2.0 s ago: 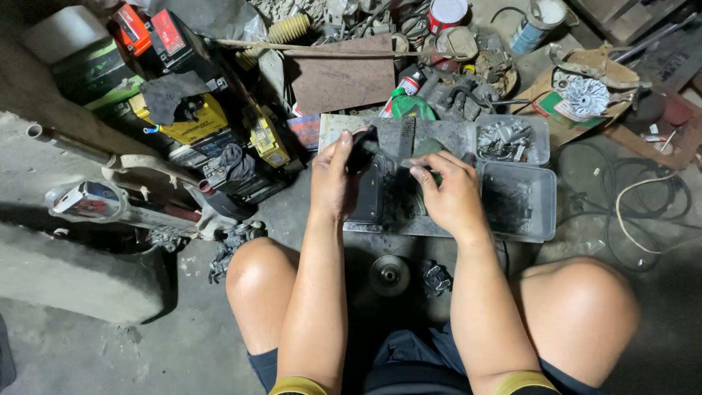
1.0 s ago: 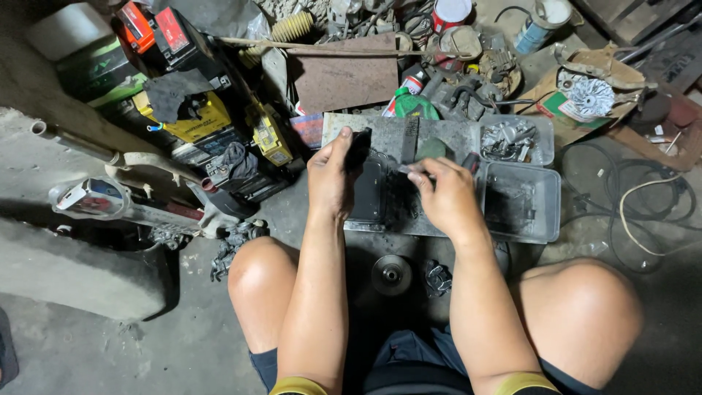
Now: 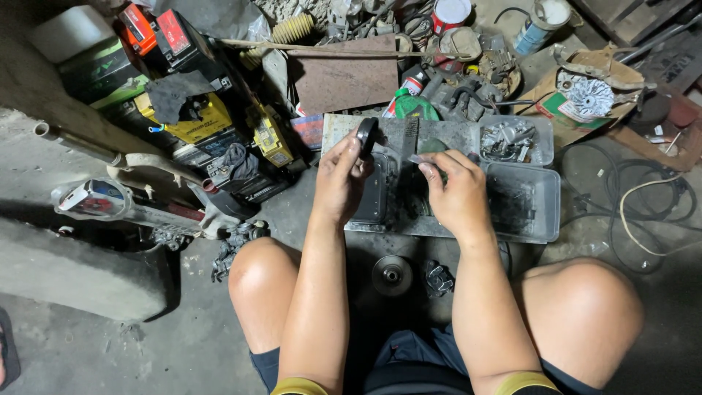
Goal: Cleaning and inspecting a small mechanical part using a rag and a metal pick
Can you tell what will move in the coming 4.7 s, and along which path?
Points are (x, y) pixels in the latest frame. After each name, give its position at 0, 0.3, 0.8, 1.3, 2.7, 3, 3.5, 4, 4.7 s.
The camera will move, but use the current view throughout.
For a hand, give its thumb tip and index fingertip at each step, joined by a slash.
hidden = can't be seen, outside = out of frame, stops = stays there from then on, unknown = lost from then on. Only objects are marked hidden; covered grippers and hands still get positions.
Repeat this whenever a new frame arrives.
round black plastic cap: (366, 136) (369, 147) (356, 141) (337, 134) (411, 163) (425, 172) (426, 179) (440, 175) (459, 171)
metal pick with green handle: (421, 161) (414, 160) (394, 180) (393, 187) (414, 211) stops
dark green rag: (432, 147) (432, 147) (432, 147) (432, 147) (461, 145) (476, 149) (491, 178) (482, 168) (482, 167)
left hand: (358, 144)/(366, 129) (359, 141)/(370, 149) (342, 139)/(352, 145) (325, 128)/(332, 130) (427, 181)/(404, 131) (445, 192)/(424, 127) (442, 198)/(435, 145) (427, 159)/(434, 161) (435, 158)/(440, 136)
right hand: (423, 164)/(419, 160) (423, 160)/(417, 156) (399, 181)/(393, 179) (402, 194)/(397, 190) (462, 148)/(471, 135) (455, 169)/(437, 161) (444, 212)/(431, 175) (456, 187)/(438, 166) (449, 174)/(473, 156)

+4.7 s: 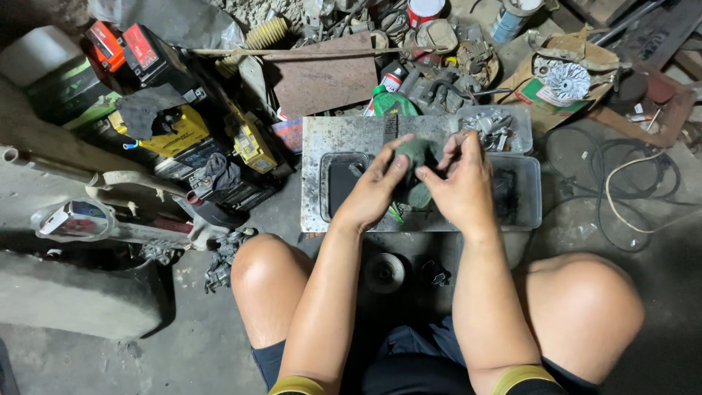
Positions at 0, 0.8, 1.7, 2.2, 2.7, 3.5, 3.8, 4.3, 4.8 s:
round black plastic cap: (431, 167) (413, 171) (416, 159) (417, 175) (415, 172) (423, 176) (417, 182) (404, 184) hidden
dark green rag: (414, 170) (402, 159) (389, 151) (388, 150) (381, 151) (396, 151) (396, 150) (393, 146) (403, 152)
left hand: (406, 156)/(410, 133) (396, 155)/(396, 144) (373, 151)/(379, 150) (397, 162)/(389, 148) (373, 152)/(378, 143) (410, 173)/(400, 147) (401, 172)/(397, 162) (399, 158)/(397, 162) (419, 185)/(408, 168)
right hand: (422, 171)/(443, 151) (394, 189)/(415, 153) (400, 178)/(419, 131) (402, 198)/(415, 155) (419, 193)/(419, 152) (394, 200)/(421, 179) (401, 203)/(423, 179) (402, 207)/(405, 163) (423, 174)/(424, 140)

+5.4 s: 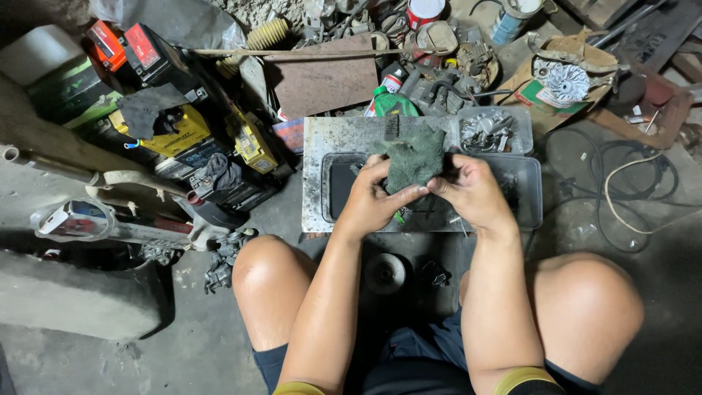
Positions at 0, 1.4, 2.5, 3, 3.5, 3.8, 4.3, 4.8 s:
round black plastic cap: hidden (433, 165) (428, 179) (419, 181) (429, 157) (444, 152) (443, 156) (440, 172)
dark green rag: (412, 157) (390, 148) (398, 161) (397, 172) (398, 181) (397, 166) (392, 153) (393, 166)
left hand: (424, 192)/(414, 176) (369, 154)/(370, 143) (410, 186)/(405, 174) (410, 170)/(394, 173) (420, 170)/(415, 180) (419, 167)/(412, 169) (374, 167)/(373, 178) (408, 178)/(407, 174)
right hand: (422, 181)/(426, 169) (450, 189)/(441, 135) (412, 200)/(425, 156) (406, 204)/(418, 160) (419, 176)/(427, 147) (435, 174)/(457, 128) (478, 148)/(446, 133) (465, 148)/(445, 158)

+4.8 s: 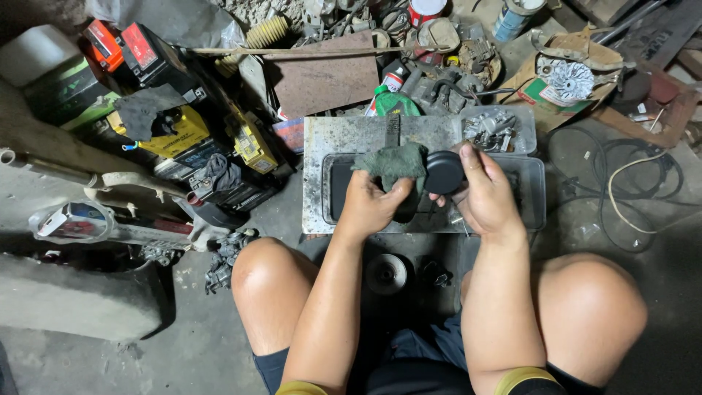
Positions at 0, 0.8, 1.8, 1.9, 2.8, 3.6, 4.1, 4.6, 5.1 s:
round black plastic cap: (443, 172) (425, 158) (443, 165) (451, 159) (447, 161) (444, 160) (468, 164) (462, 153) (464, 148)
dark green rag: (395, 167) (392, 170) (400, 188) (402, 183) (404, 174) (408, 176) (397, 170) (404, 174) (431, 182)
left hand: (410, 179)/(409, 175) (392, 155)/(390, 170) (412, 168)/(410, 175) (410, 160)/(407, 171) (426, 180)/(414, 164) (406, 184)/(405, 166) (405, 160)/(374, 129) (409, 162)/(393, 138) (420, 176)/(431, 162)
right hand: (469, 148)/(447, 158) (440, 171)/(450, 147) (447, 195)/(433, 144) (463, 186)/(444, 144) (433, 187)/(442, 137) (443, 179)/(442, 146) (490, 191)/(465, 149) (461, 181)/(465, 134) (451, 168)/(466, 130)

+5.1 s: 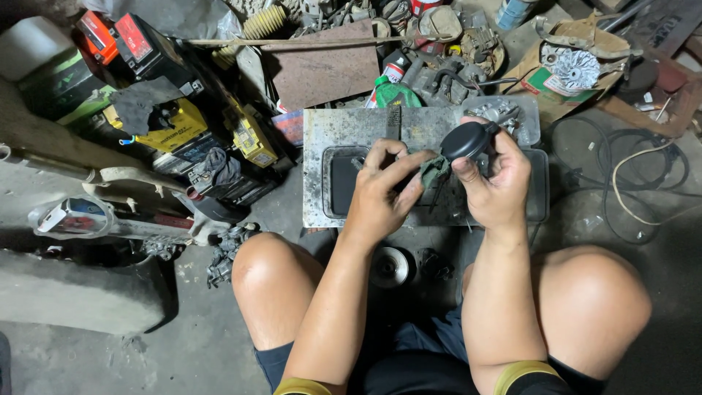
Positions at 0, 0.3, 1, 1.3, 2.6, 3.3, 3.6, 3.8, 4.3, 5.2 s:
round black plastic cap: (466, 142) (466, 141) (466, 137) (464, 139) (484, 139) (474, 143) (470, 143) (463, 143) (457, 144) (457, 147)
dark green rag: (432, 177) (435, 178) (430, 174) (438, 180) (423, 171) (443, 183) (439, 181) (436, 180) (431, 178) (415, 171)
left hand: (421, 171)/(433, 156) (422, 174)/(435, 160) (416, 170)/(425, 155) (420, 171)/(436, 162) (404, 163)/(422, 146) (420, 176)/(439, 164) (420, 175)/(438, 160) (415, 174)/(432, 162) (411, 175)/(428, 160) (409, 164)/(407, 138)
right hand: (453, 162)/(468, 123) (457, 158)/(469, 121) (460, 159)/(471, 116) (455, 162)/(469, 118) (485, 172)/(492, 113) (472, 174)/(481, 116) (463, 174)/(478, 116) (450, 170)/(472, 115) (441, 169)/(466, 114) (475, 172)/(461, 122)

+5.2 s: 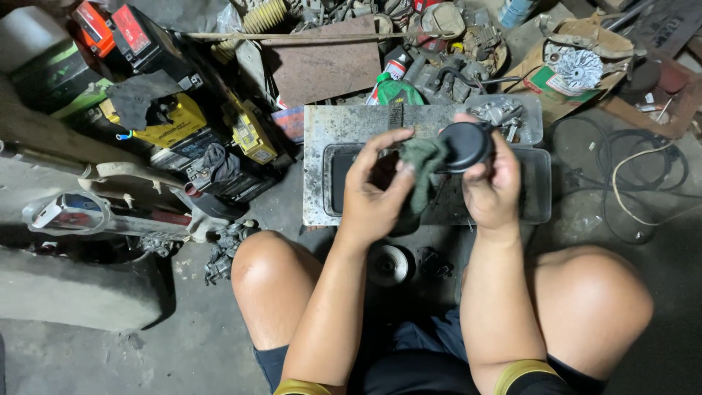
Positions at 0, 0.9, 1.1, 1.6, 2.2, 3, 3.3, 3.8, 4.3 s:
round black plastic cap: (462, 146) (432, 186) (436, 194) (435, 195) (432, 190) (432, 187) (431, 185) (430, 181) (425, 186)
dark green rag: (419, 170) (419, 172) (429, 177) (431, 180) (424, 168) (412, 166) (417, 169) (410, 168) (406, 160)
left hand: (413, 163)/(411, 136) (420, 164)/(409, 158) (429, 182)/(420, 173) (428, 184)/(422, 176) (417, 164)/(409, 161) (417, 168)/(407, 155) (419, 169)/(421, 161) (419, 164)/(420, 158) (409, 158)/(404, 154)
right hand: (480, 172)/(466, 121) (413, 205)/(425, 165) (408, 209)/(424, 170) (416, 212)/(424, 160) (425, 219)/(434, 148) (428, 208)/(442, 146) (420, 202)/(435, 152) (420, 199)/(429, 152) (422, 208)/(430, 166)

